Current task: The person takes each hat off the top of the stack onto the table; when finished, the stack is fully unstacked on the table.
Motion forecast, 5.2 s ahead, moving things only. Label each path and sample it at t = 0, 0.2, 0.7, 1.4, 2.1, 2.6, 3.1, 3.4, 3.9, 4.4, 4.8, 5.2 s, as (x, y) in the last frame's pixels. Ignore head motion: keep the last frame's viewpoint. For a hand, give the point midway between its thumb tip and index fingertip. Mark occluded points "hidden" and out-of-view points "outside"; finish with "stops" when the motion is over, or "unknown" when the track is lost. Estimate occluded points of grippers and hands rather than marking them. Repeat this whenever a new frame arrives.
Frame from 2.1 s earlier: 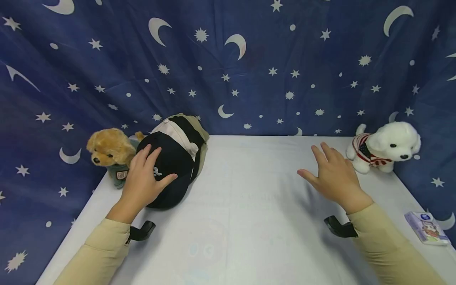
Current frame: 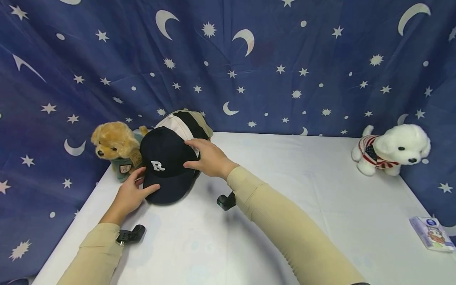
navy cap with white R: (168, 162) (168, 161) (168, 162) (166, 166) (192, 164) (225, 161) (257, 156) (274, 154) (299, 150) (314, 146) (320, 144) (325, 143)
left hand: (152, 175) (152, 174) (153, 174) (152, 178) (171, 178) (200, 175) (234, 170) (252, 167) (277, 161) (294, 157) (301, 156) (307, 154)
right hand: (185, 153) (181, 152) (173, 151) (172, 152) (206, 145) (241, 141) (276, 137) (294, 134) (321, 132) (335, 129) (341, 128) (345, 127)

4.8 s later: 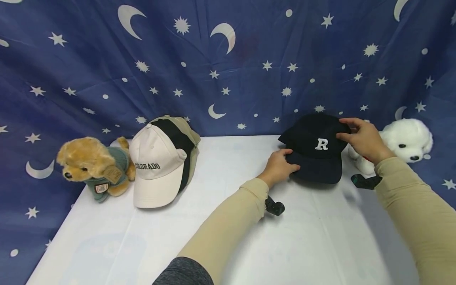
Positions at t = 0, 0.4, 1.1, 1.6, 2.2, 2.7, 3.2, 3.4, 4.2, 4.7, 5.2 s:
navy cap with white R: (315, 146) (320, 145) (324, 143) stops
left hand: (295, 158) (301, 156) (306, 157) (311, 159) (287, 152) (243, 162) (198, 167) (181, 169) (144, 178) (138, 183) (139, 183)
right hand: (336, 127) (341, 124) (344, 125) (346, 125) (328, 125) (291, 136) (255, 145) (239, 147) (191, 153) (172, 154) (164, 155)

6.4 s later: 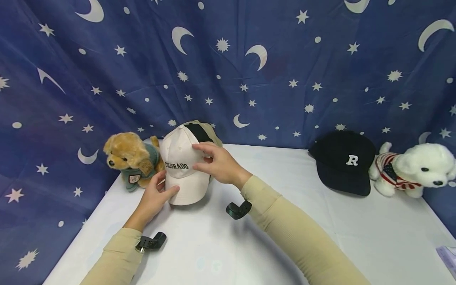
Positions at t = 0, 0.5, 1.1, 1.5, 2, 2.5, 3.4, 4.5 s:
white Colorado cap: (185, 164) (189, 161) (210, 156) (235, 153) (256, 154) (275, 155) (292, 154) (290, 152)
left hand: (171, 177) (175, 173) (193, 169) (216, 167) (238, 168) (256, 168) (275, 166) (274, 163)
right hand: (193, 156) (199, 154) (228, 146) (254, 142) (278, 143) (296, 144) (314, 144) (308, 141)

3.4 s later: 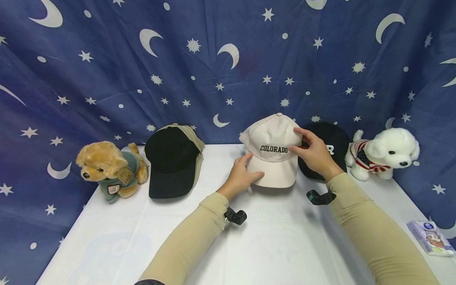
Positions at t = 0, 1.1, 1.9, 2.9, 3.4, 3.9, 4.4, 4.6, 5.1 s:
left hand: (256, 162) (256, 159) (258, 160) (266, 161) (264, 161) (262, 160) (254, 162) (246, 161) (213, 165)
right hand: (291, 138) (286, 135) (286, 136) (294, 138) (295, 139) (297, 139) (299, 142) (295, 147) (277, 153)

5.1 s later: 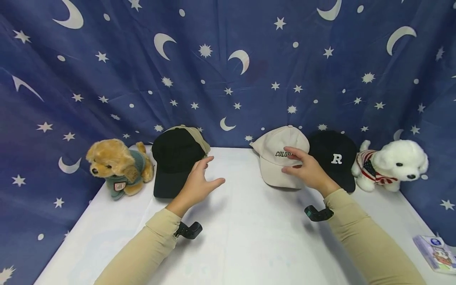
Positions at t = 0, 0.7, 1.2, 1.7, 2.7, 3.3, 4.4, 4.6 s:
plain black cap: (176, 160) (176, 160) (176, 160) (178, 162) (176, 166) (177, 171) (201, 172) (211, 172)
left hand: (218, 167) (174, 174) (164, 177) (163, 179) (164, 182) (161, 178) (183, 182) (193, 184)
right hand: (282, 159) (245, 158) (222, 156) (204, 154) (187, 153) (188, 156) (219, 154) (229, 154)

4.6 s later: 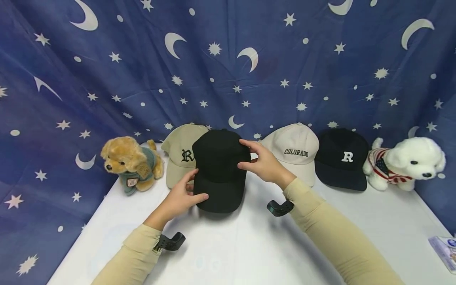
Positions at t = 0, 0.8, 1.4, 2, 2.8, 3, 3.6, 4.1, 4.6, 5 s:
plain black cap: (220, 169) (258, 179) (287, 190) (318, 198) (348, 207) (353, 209) (368, 218) (376, 223) (374, 219) (373, 217)
left hand: (202, 181) (241, 194) (266, 203) (297, 212) (328, 219) (332, 219) (346, 230) (352, 236) (353, 234) (353, 230)
right hand: (238, 152) (276, 159) (307, 168) (337, 176) (372, 184) (377, 185) (390, 194) (396, 198) (392, 193) (393, 191)

